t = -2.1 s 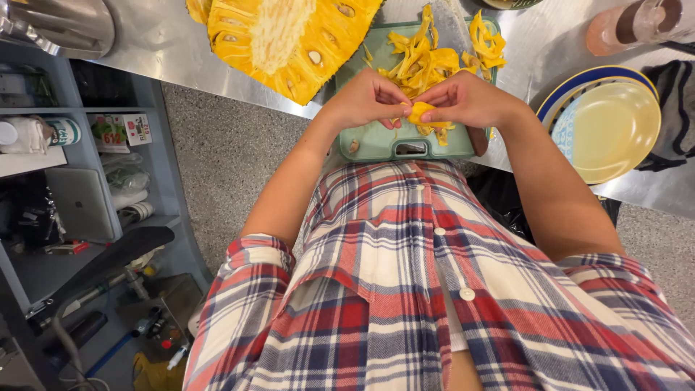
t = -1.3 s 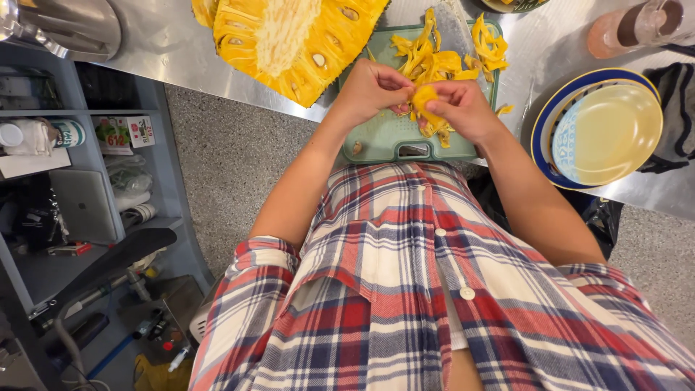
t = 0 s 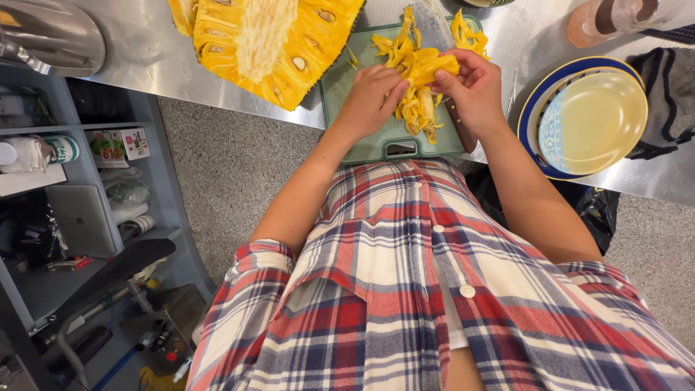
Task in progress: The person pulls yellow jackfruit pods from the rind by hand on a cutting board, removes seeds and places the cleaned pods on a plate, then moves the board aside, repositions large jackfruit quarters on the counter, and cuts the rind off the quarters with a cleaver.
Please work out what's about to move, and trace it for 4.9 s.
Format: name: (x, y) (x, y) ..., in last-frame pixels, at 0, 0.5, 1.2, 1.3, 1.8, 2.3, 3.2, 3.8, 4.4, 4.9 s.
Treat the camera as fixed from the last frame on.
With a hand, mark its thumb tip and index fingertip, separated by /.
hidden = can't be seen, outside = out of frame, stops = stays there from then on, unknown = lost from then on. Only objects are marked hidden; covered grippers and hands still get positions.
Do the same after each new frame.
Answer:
yellow jackfruit pod: (441, 66) (451, 61) (427, 73) (426, 73) (423, 67) (420, 55) (414, 80) (404, 76) (415, 63) (399, 67)
left hand: (405, 86)/(398, 91) (398, 91)/(391, 65) (418, 88)/(418, 66) (419, 90)/(418, 67) (415, 82)/(413, 60) (413, 72)/(406, 51) (401, 92)/(402, 88) (400, 87)/(398, 82) (399, 80)/(398, 79) (387, 67)/(391, 71)
right hand: (440, 72)/(440, 55) (455, 66)/(454, 42) (426, 82)/(423, 62) (425, 82)/(422, 62) (421, 74)/(417, 57) (417, 64)/(411, 49) (418, 90)/(414, 75) (410, 85)/(410, 76) (403, 91)/(407, 85) (407, 96)/(404, 89)

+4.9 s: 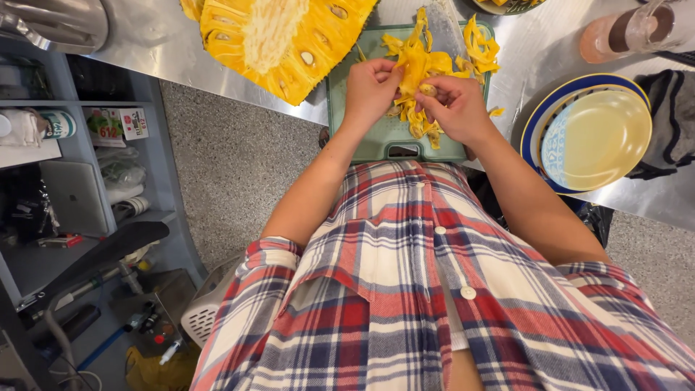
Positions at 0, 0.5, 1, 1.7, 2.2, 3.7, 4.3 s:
yellow jackfruit pod: (413, 67) (401, 43) (450, 55) outside hidden hidden hidden
pale jackfruit seed: (427, 88) (445, 94) hidden hidden hidden hidden hidden
left hand: (400, 67)/(404, 72) (388, 45)/(387, 37) (437, 57)/(439, 44) outside outside outside outside
right hand: (419, 98)/(416, 90) (442, 107)/(445, 90) (476, 65)/(471, 46) outside outside outside outside

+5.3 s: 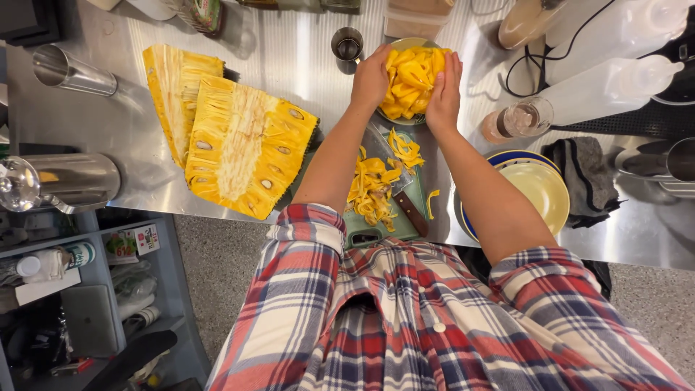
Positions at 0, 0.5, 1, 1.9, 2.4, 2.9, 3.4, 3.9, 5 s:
left hand: (381, 61)/(389, 44) (398, 56)/(379, 36) (409, 53)/(391, 28) (406, 46)/(391, 21) (403, 51)/(390, 29) (301, 167)/(311, 142) (301, 215)/(297, 192) (325, 223)/(329, 197) (311, 219)/(306, 208)
right hand: (442, 72)/(448, 51) (437, 56)/(443, 40) (438, 60)/(450, 42) (432, 53)/(449, 36) (453, 69)/(468, 46) (466, 147)/(464, 129) (384, 203)/(388, 189) (452, 234)/(463, 222) (337, 197)/(332, 185)

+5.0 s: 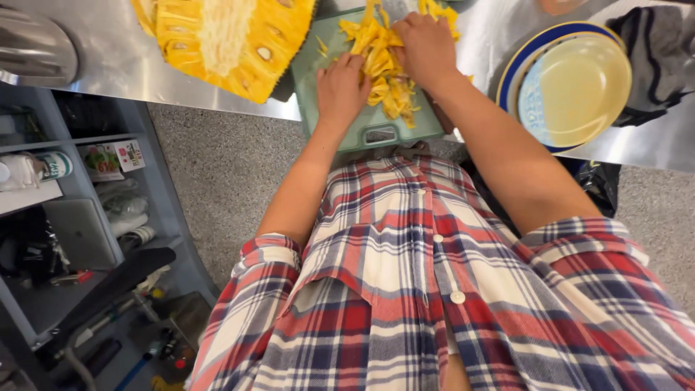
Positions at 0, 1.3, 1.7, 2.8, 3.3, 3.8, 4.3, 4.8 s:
yellow jackfruit pod: hidden (400, 40) (396, 32) (389, 43) (373, 38) (348, 26) (349, 29) (316, 12)
left hand: (365, 77)/(361, 60) (372, 51)/(378, 32) (386, 47)/(387, 22) (386, 52)/(380, 42) (377, 48)/(380, 24) (360, 36)/outside (362, 42)/outside (328, 20)/outside
right hand: (400, 50)/(396, 30) (403, 50)/(402, 28) (398, 42)/(399, 19) (392, 51)/(385, 28) (385, 54)/(390, 52) (405, 51)/(404, 20) (385, 57)/(391, 73) (388, 53)/(381, 48)

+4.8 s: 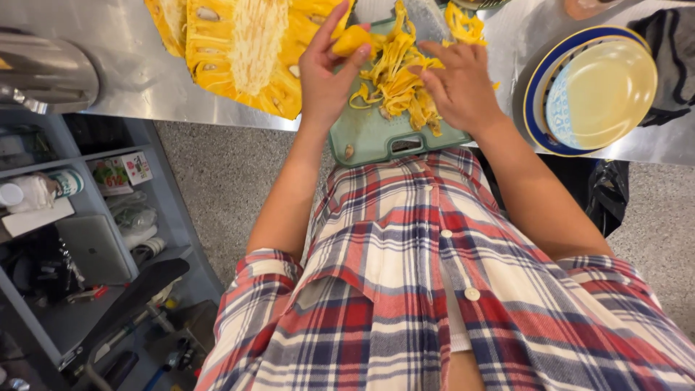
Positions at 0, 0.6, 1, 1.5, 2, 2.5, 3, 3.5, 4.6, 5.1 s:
yellow jackfruit pod: (353, 42) (388, 57) (360, 51) (387, 80) (415, 89) (419, 83) (414, 98) (437, 101) (471, 48) (488, 31)
left hand: (365, 50)/(341, 5) (402, 64)/(383, 22) (370, 58)/(340, 16) (385, 88)/(382, 30) (421, 101)/(418, 39) (412, 94)/(410, 72) (413, 102)/(418, 81) (433, 103)/(441, 79) (474, 56)/(475, 47) (485, 32)/(491, 28)
right hand: (423, 79)/(415, 74) (408, 74)/(406, 87) (417, 88)/(428, 94) (411, 91)/(407, 54) (439, 83)/(425, 63) (420, 96)/(417, 85) (419, 104)/(414, 96) (441, 107)/(438, 96) (481, 58)/(481, 47) (502, 32)/(504, 25)

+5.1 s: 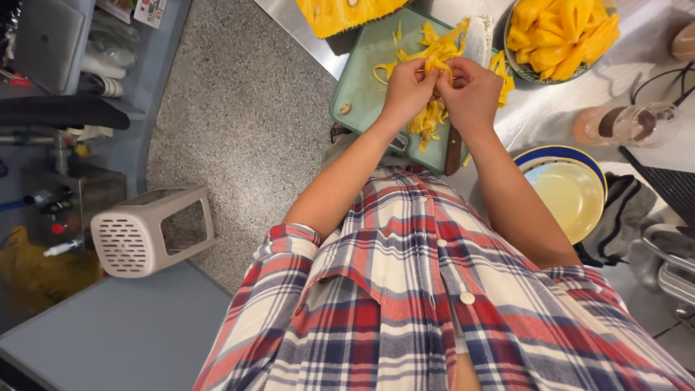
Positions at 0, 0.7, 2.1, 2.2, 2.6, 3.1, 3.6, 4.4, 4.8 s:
yellow jackfruit pod: (437, 66) (444, 69) (397, 70) (394, 65) (396, 67) (482, 124) (538, 187) (579, 207) (582, 175)
left hand: (437, 67)/(444, 67) (443, 75)/(454, 66) (390, 79)/(409, 70) (388, 75)/(403, 62) (399, 78)/(409, 58) (470, 129)/(510, 101) (535, 177)/(545, 178) (586, 201)/(584, 199) (588, 168)/(588, 167)
right hand: (442, 72)/(447, 67) (454, 73)/(454, 70) (438, 76)/(437, 72) (443, 70)/(453, 63) (421, 72)/(426, 65) (482, 134)/(486, 129) (549, 197)/(547, 190) (576, 229)/(572, 228) (581, 246)/(576, 244)

